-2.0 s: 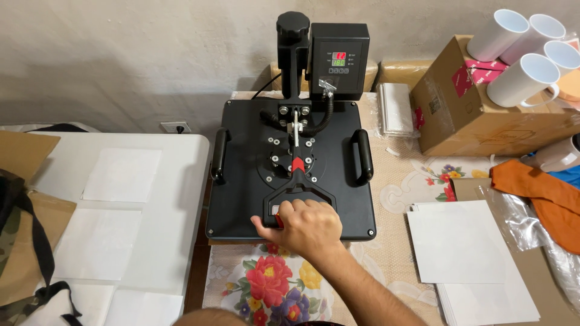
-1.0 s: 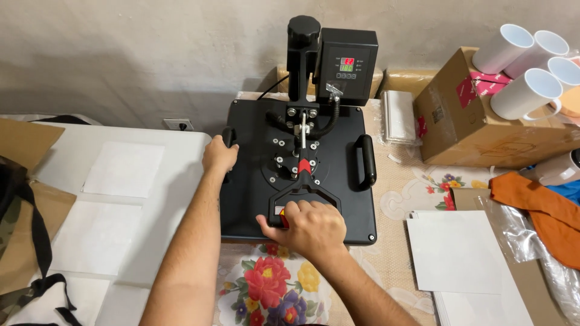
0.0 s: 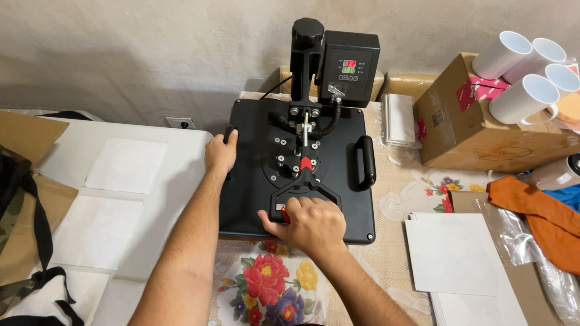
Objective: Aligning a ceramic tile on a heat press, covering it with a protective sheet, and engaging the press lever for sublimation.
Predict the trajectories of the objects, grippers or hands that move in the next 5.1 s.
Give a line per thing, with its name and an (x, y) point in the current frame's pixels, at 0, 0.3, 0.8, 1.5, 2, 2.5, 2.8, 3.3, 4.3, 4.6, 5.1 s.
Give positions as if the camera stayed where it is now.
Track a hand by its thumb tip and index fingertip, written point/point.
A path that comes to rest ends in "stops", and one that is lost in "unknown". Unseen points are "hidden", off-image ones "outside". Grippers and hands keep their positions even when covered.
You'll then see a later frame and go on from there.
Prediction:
left hand: (232, 129)/(227, 141) (234, 132)/(228, 143) (227, 126)/(226, 141) (234, 128)/(231, 145) (234, 133)/(229, 145) (246, 148)/(230, 140) (301, 185)/(293, 181) (332, 177)/(308, 160) (329, 191)/(303, 161) (312, 190)/(305, 165) (318, 204)/(306, 180)

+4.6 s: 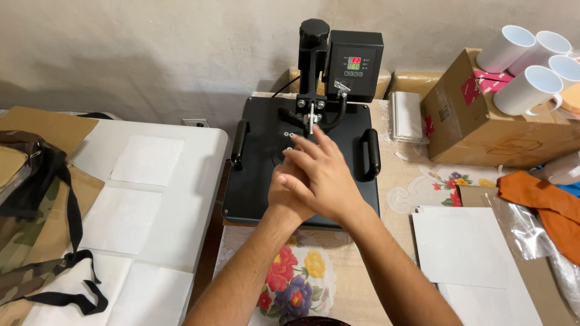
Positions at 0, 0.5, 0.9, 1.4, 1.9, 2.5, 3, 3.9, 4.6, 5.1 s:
left hand: (321, 177)/(315, 153) (327, 189)/(315, 167) (325, 184)/(316, 150) (331, 169)/(302, 169) (331, 171)/(302, 172) (329, 170)/(303, 174) (328, 171)/(304, 173) (328, 171)/(303, 173) (327, 172)/(302, 174) (325, 161)/(303, 173)
right hand: (278, 179)/(285, 154) (277, 177)/(281, 161) (280, 175)/(281, 168) (352, 142)/(371, 130) (358, 147)/(366, 150) (359, 146)/(365, 154) (362, 145)/(369, 152) (369, 137)/(365, 150) (368, 141)/(365, 151) (342, 191)/(347, 184)

